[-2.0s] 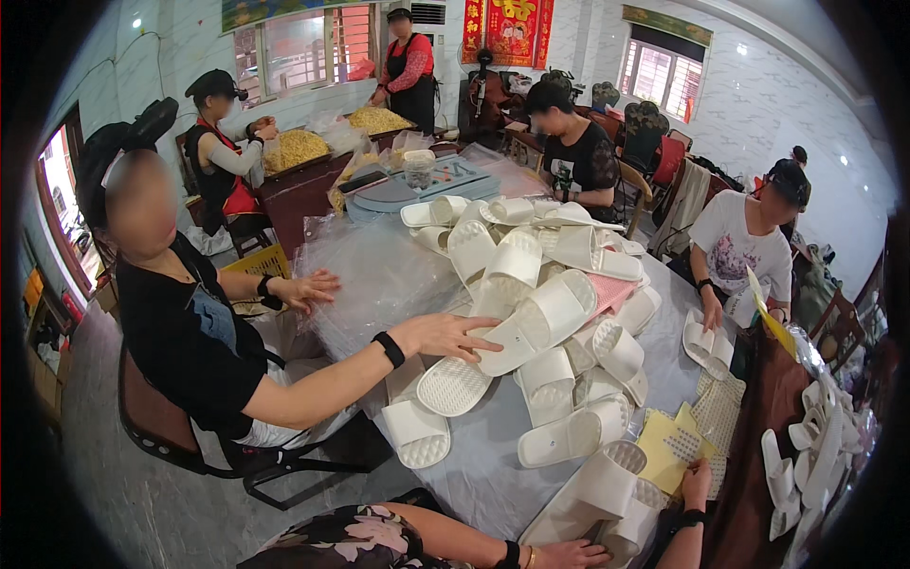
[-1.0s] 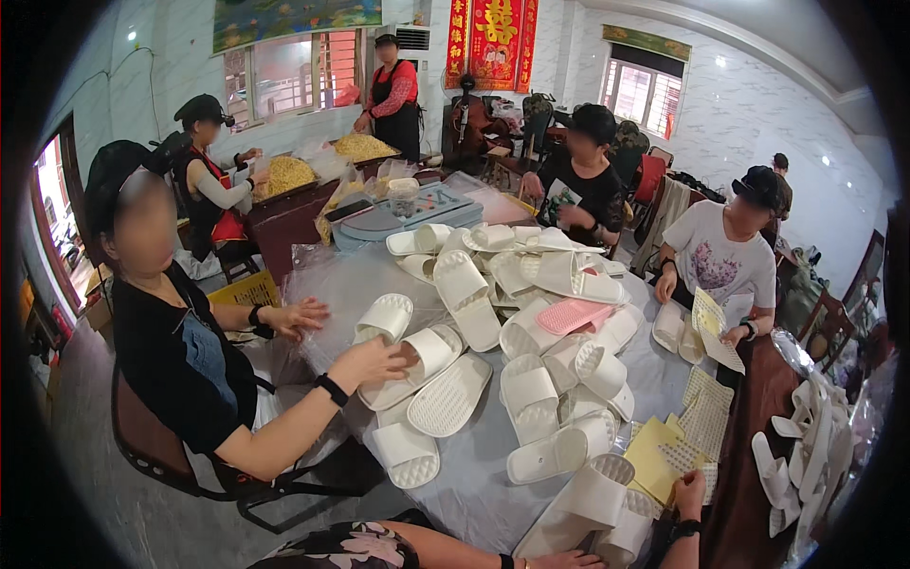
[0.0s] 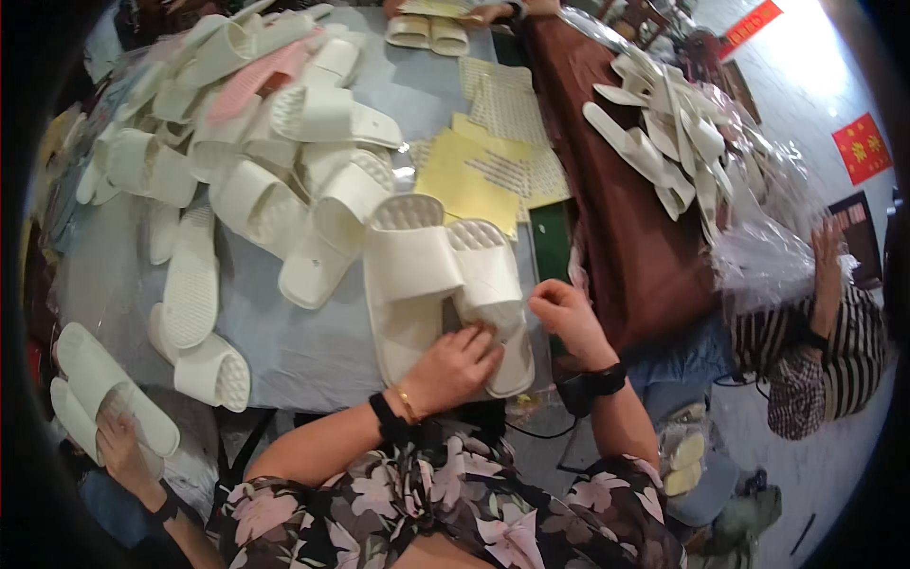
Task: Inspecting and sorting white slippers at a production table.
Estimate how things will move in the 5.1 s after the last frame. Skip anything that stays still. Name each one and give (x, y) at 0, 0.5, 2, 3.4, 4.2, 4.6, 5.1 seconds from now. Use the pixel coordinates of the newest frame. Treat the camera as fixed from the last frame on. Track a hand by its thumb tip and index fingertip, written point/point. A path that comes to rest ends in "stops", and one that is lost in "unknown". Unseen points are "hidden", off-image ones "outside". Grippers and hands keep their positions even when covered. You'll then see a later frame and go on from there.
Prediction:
white slide slipper: (409, 289) (409, 289) (420, 257) (203, 199) stops
white slide slipper: (492, 302) (490, 299) (489, 308) (139, 210) (141, 223) stops
white slide slipper: hidden hidden hidden (630, 145) (611, 162) (582, 288) (436, 340)
white slide slipper: hidden hidden hidden (677, 192) (647, 173) (620, 215) (518, 281)
left hand: (482, 372)/(498, 349) (485, 369)/(494, 347) (490, 321)/(479, 291) (191, 227)/(184, 218) (257, 280)/(253, 257) (384, 327)/(378, 280) (419, 354)/(417, 308)
right hand: (532, 302)/(531, 305) (506, 342)/(509, 340) (530, 312)/(531, 308) (645, 204)/(647, 198) (654, 180)/(643, 178) (645, 242)/(631, 220) (527, 298)/(516, 260)

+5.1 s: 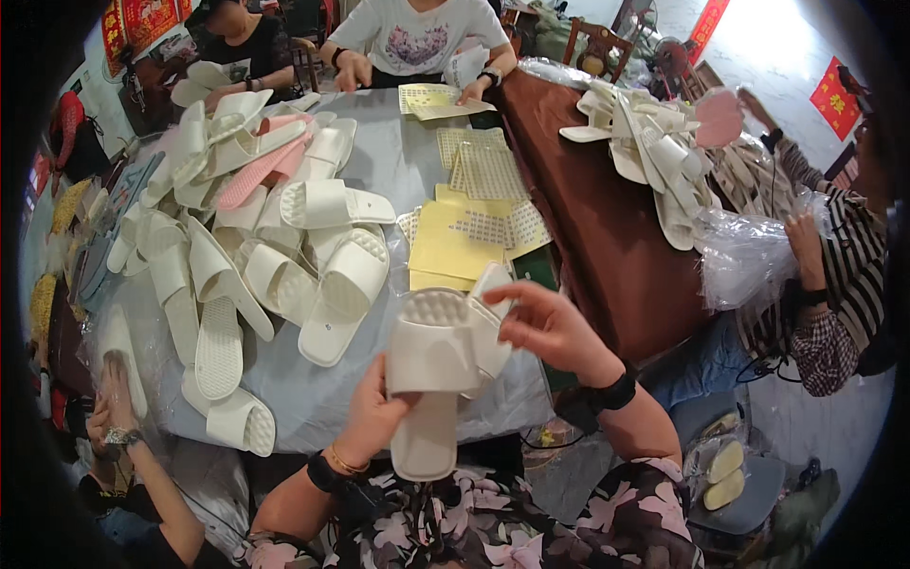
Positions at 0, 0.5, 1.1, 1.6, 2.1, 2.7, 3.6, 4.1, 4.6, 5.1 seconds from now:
white slide slipper: (429, 381) (384, 390) (389, 378) (399, 389) (410, 383) stops
white slide slipper: (488, 320) (480, 340) (472, 360) (477, 354) (468, 356) stops
left hand: (419, 397)/(415, 358) (375, 395)/(364, 362) (373, 389)/(357, 355) (380, 396)/(368, 365) (398, 413)/(364, 367) (443, 391)/(443, 365) stops
right hand: (504, 336)/(490, 304) (487, 359)/(496, 347) (474, 400)/(470, 384) (471, 401)/(484, 357) (489, 373)/(503, 340) (511, 315)/(514, 302) (518, 244)/(518, 243) (517, 248)/(517, 244) (518, 246)/(518, 242) (487, 260)/(489, 247)

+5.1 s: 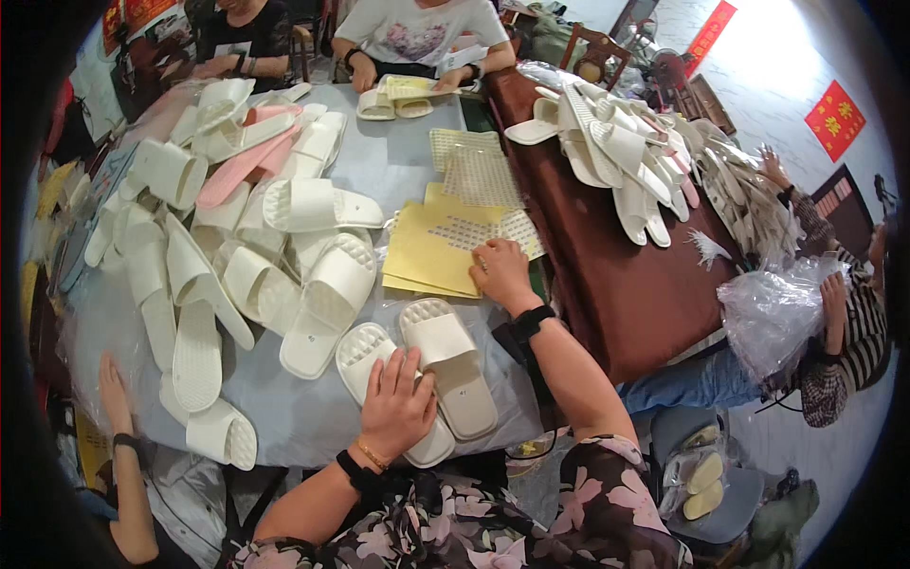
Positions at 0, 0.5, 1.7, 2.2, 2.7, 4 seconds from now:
right hand: (476, 268)/(479, 256) (466, 274)/(472, 247) (481, 285)/(492, 297) (506, 268)/(510, 269) (480, 292)/(481, 271) (521, 268)/(523, 254)

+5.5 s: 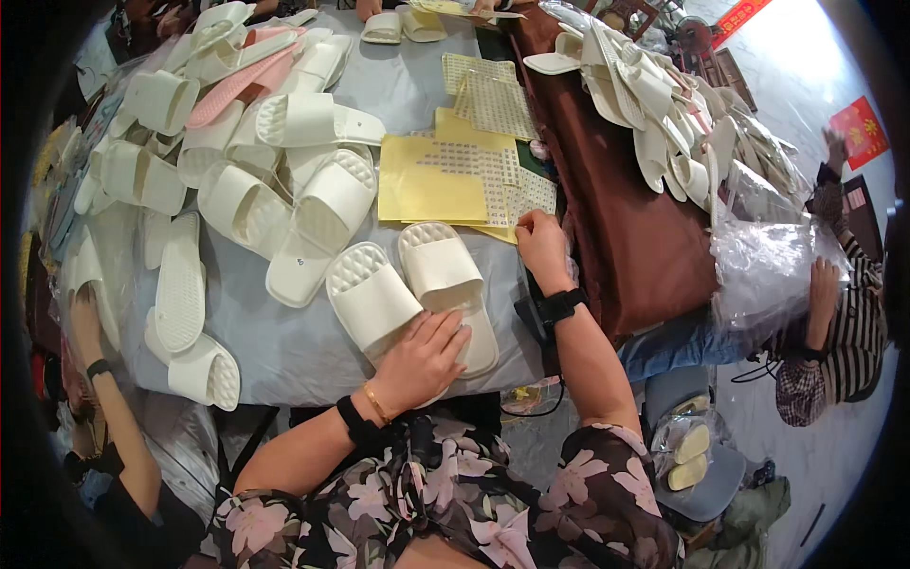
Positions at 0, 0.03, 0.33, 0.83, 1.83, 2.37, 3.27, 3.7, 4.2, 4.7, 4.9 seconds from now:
right hand: (520, 228)/(524, 224) (520, 228)/(524, 224) (523, 226)/(525, 222) (508, 221)/(506, 217) (451, 177)/(452, 171) (451, 177)/(451, 173) (450, 178)/(451, 174) (450, 179)/(450, 174) (452, 181)/(455, 177) (457, 182)/(459, 180) (468, 176)/(470, 172)

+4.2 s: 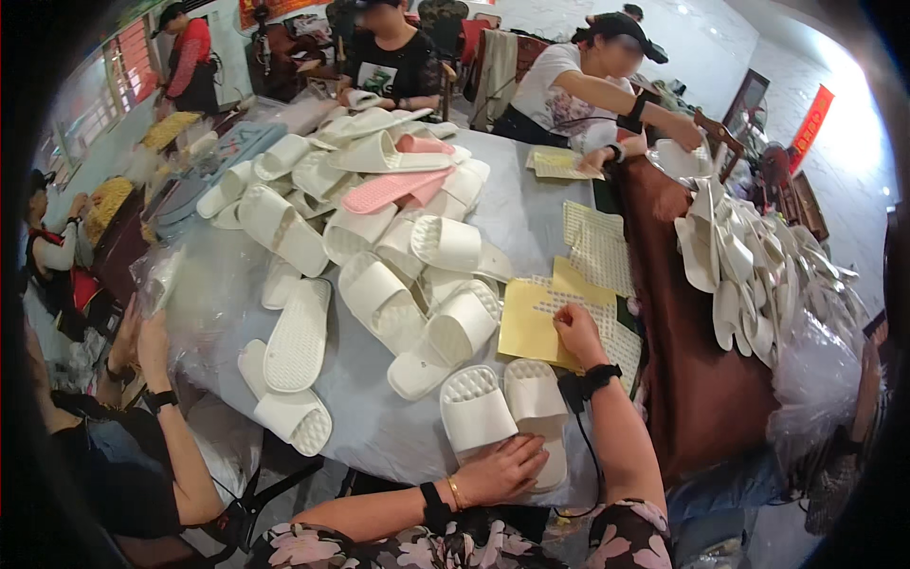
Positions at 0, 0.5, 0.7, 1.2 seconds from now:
right hand: (556, 322)/(559, 319) (559, 324)/(562, 322) (570, 320)/(572, 317) (587, 328)/(591, 324)

